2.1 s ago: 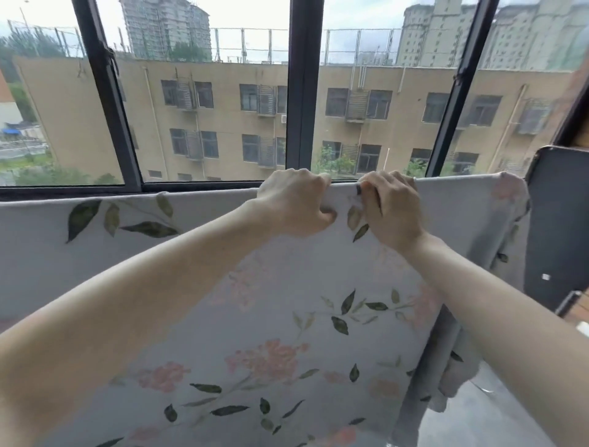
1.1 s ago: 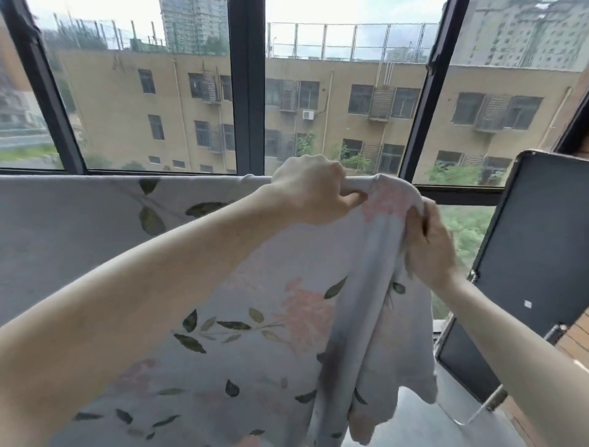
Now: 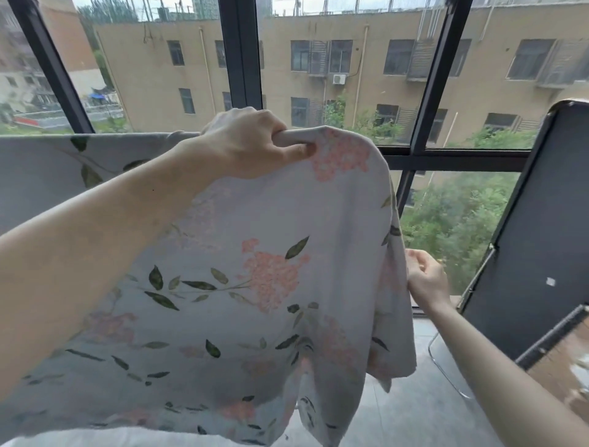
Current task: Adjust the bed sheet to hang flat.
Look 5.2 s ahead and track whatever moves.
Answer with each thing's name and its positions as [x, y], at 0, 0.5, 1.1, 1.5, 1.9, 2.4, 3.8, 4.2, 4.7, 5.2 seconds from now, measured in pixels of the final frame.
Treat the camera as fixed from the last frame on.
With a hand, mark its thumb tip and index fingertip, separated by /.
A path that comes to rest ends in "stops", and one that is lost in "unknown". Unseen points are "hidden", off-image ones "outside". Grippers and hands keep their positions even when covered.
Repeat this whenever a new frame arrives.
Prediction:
pale floral bed sheet: [202, 286] [205, 279] [195, 276] [185, 282] [106, 309] outside outside outside outside outside
left hand: [316, 140]/[278, 155] [318, 144]/[275, 159] [318, 146]/[275, 158] [315, 154]/[279, 162] [212, 184]/[209, 135] outside outside outside outside outside
right hand: [407, 254]/[399, 260] [351, 356]/[355, 359] [371, 337]/[364, 348] [347, 370]/[366, 358] [278, 271]/[293, 243] outside outside outside outside outside

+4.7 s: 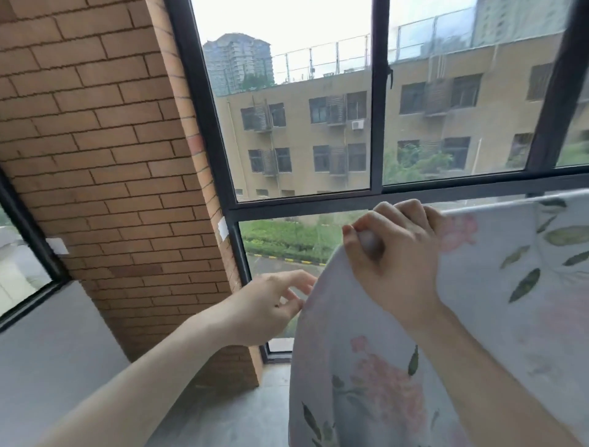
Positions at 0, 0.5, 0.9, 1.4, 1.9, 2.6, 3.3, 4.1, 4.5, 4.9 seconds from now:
pale floral bed sheet: [469, 323] [450, 304] [367, 322] [377, 327] [412, 327] [426, 340] [460, 356] [485, 394] [501, 425] outside
left hand: [303, 291]/[325, 287] [334, 291]/[345, 285] [334, 286]/[318, 292] [339, 318]/[325, 322] [318, 321]/[315, 328] [311, 356]/[314, 378] [325, 369]/[326, 369] [324, 364]/[324, 375] [347, 371]/[352, 379] [352, 416]/[349, 419]
right hand: [351, 221]/[358, 235] [365, 219]/[367, 243] [358, 228]/[358, 249] [353, 252]/[348, 252] [312, 301]/[317, 273] [303, 343]/[314, 350] [307, 369]/[304, 381] [326, 377]/[324, 383] [317, 405]/[317, 399] [309, 420]/[316, 425]

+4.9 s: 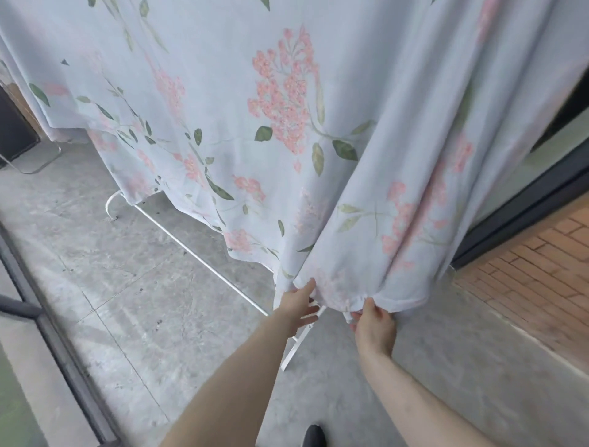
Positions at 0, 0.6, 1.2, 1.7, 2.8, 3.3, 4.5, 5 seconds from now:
pale floral bed sheet: [294, 134] [295, 162] [300, 192] [295, 198] [264, 104] stops
left hand: [318, 281]/[315, 292] [332, 297]/[333, 299] [302, 315]/[302, 312] [281, 325]/[279, 309] [124, 264]/[134, 248] [33, 187]/[40, 177] outside [2, 86]/[12, 84]
right hand: [370, 301]/[359, 301] [375, 299]/[364, 310] [352, 304]/[348, 311] [341, 306]/[339, 315] [210, 260]/[223, 249] [129, 181]/[146, 177] [14, 98]/[38, 100] [30, 85]/[49, 91]

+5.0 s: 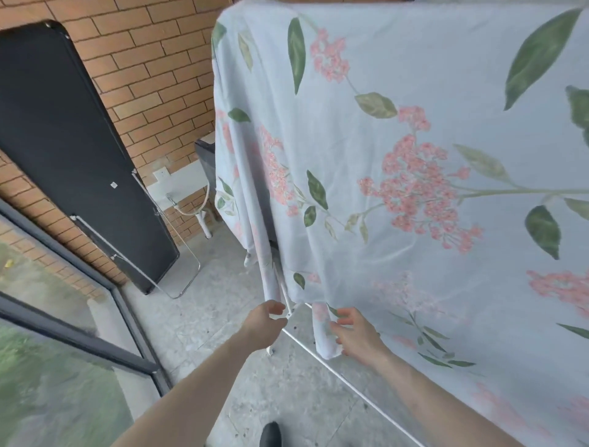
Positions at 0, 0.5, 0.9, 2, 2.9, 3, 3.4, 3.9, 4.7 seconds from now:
pale floral bed sheet: [423, 203] [423, 203] [392, 209] [329, 210] [325, 222] [329, 222] [334, 225] [338, 194] [357, 190]
left hand: [283, 317]/[282, 304] [288, 289]/[278, 282] [302, 279]/[294, 286] [250, 258]/[247, 256] [246, 236]/[237, 248] [248, 236]/[239, 248] [252, 244]/[243, 251] [228, 226]/[226, 210] [218, 75]/[222, 80]
right hand: [329, 323]/[335, 316] [322, 320]/[334, 323] [328, 312]/[344, 324] [302, 299]/[303, 309] [306, 308]/[307, 320] [309, 310]/[311, 322] [317, 314]/[316, 332] [284, 269]/[296, 256] [277, 55]/[278, 22]

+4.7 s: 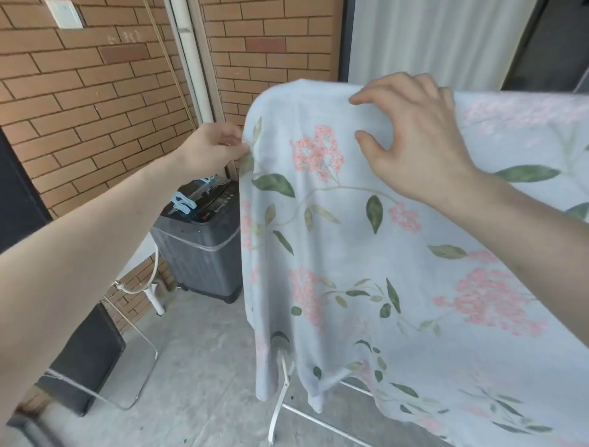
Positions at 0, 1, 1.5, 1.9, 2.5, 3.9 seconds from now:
pale floral bed sheet: [423, 249] [420, 256] [449, 273] [487, 287] [500, 295] [513, 283]
left hand: [245, 146]/[247, 151] [275, 65]/[279, 76] [308, 86]/[288, 100] [321, 69]/[293, 104] [382, 95]/[360, 101] [438, 86]/[394, 107]
right hand: [364, 131]/[358, 101] [367, 62]/[399, 87] [491, 87]/[490, 105] [516, 58]/[541, 117] [540, 104]/[536, 97] outside

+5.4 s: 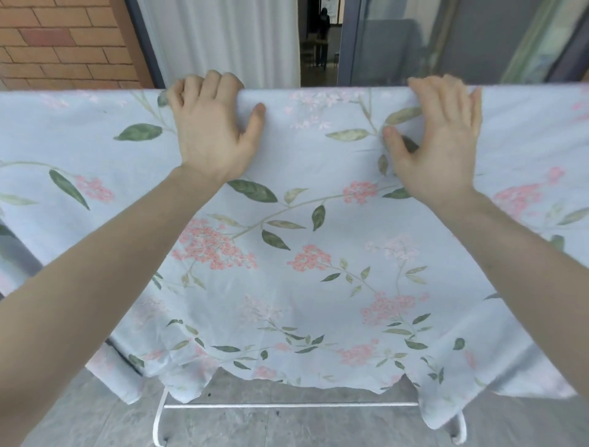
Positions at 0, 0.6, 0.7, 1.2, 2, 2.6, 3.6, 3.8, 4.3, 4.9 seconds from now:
pale floral bed sheet: [304, 240] [375, 230] [388, 226] [440, 219] [455, 225] [525, 235] [529, 251] [564, 254] [588, 203] [575, 220]
left hand: [254, 101]/[231, 99] [395, 191]/[414, 140] [415, 223]/[435, 179] [474, 296]/[465, 268] [522, 325]/[515, 309] outside outside outside outside outside
right hand: [393, 126]/[414, 84] [455, 223]/[476, 188] [475, 239]/[493, 205] [543, 305]/[550, 281] [551, 287]/[570, 301] outside outside outside/[576, 274] [568, 236]/[553, 236] [518, 245]/[513, 239]

